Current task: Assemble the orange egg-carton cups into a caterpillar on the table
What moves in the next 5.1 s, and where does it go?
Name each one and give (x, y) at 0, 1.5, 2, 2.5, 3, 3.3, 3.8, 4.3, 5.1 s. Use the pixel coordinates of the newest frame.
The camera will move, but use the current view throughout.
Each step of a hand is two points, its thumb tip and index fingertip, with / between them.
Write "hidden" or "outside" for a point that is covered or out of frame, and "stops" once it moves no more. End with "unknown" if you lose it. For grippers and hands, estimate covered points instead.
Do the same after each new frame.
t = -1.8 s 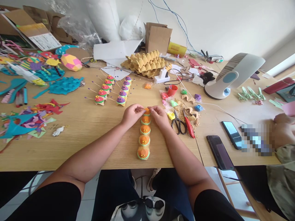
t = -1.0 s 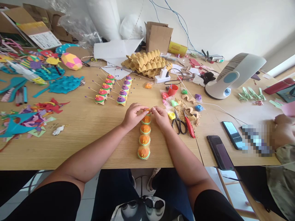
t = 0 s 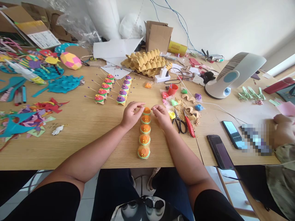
left hand: (143, 108)/(145, 104) (143, 108)/(146, 105) (144, 108)/(146, 105) (148, 111)/(149, 109) stops

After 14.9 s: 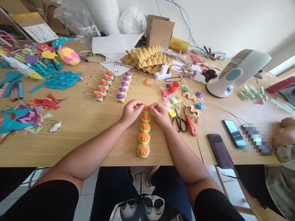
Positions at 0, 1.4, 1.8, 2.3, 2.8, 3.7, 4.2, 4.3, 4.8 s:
right hand: (151, 107)/(151, 108) (149, 107)/(150, 109) (149, 108)/(149, 110) (149, 107)/(148, 109) (153, 104)/(155, 109) (154, 104)/(155, 107) (155, 103)/(156, 109) (153, 104)/(155, 107) (153, 103)/(155, 113)

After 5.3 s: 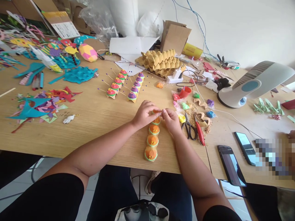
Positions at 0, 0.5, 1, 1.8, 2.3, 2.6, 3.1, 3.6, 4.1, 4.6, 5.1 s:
left hand: (161, 113)/(161, 111) (160, 111)/(159, 111) (154, 106)/(155, 103) (159, 110)/(160, 109) (160, 111)/(159, 112) (158, 110)/(158, 110) (155, 112)/(155, 112) stops
right hand: (162, 109)/(161, 117) (162, 109)/(160, 114) (163, 109)/(164, 112) (164, 108)/(161, 114) (162, 110)/(160, 115) (166, 107)/(161, 112) (162, 111)/(159, 107) (159, 113)/(157, 107) stops

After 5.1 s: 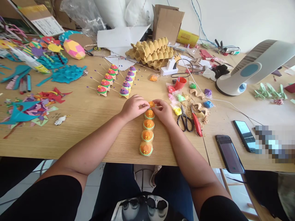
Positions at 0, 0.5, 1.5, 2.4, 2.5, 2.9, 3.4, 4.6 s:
left hand: (149, 106)/(149, 107) (149, 107)/(149, 107) (148, 106)/(147, 105) (142, 97)/(143, 98) (142, 97)/(143, 98) (142, 96)/(146, 94) (144, 98)/(144, 101) (145, 98)/(137, 106)
right hand: (152, 108)/(152, 103) (152, 108)/(152, 103) (153, 108)/(152, 103) (162, 100)/(160, 97) (167, 98)/(163, 96) (178, 98)/(176, 88) (172, 99)/(171, 88) (182, 98)/(184, 96)

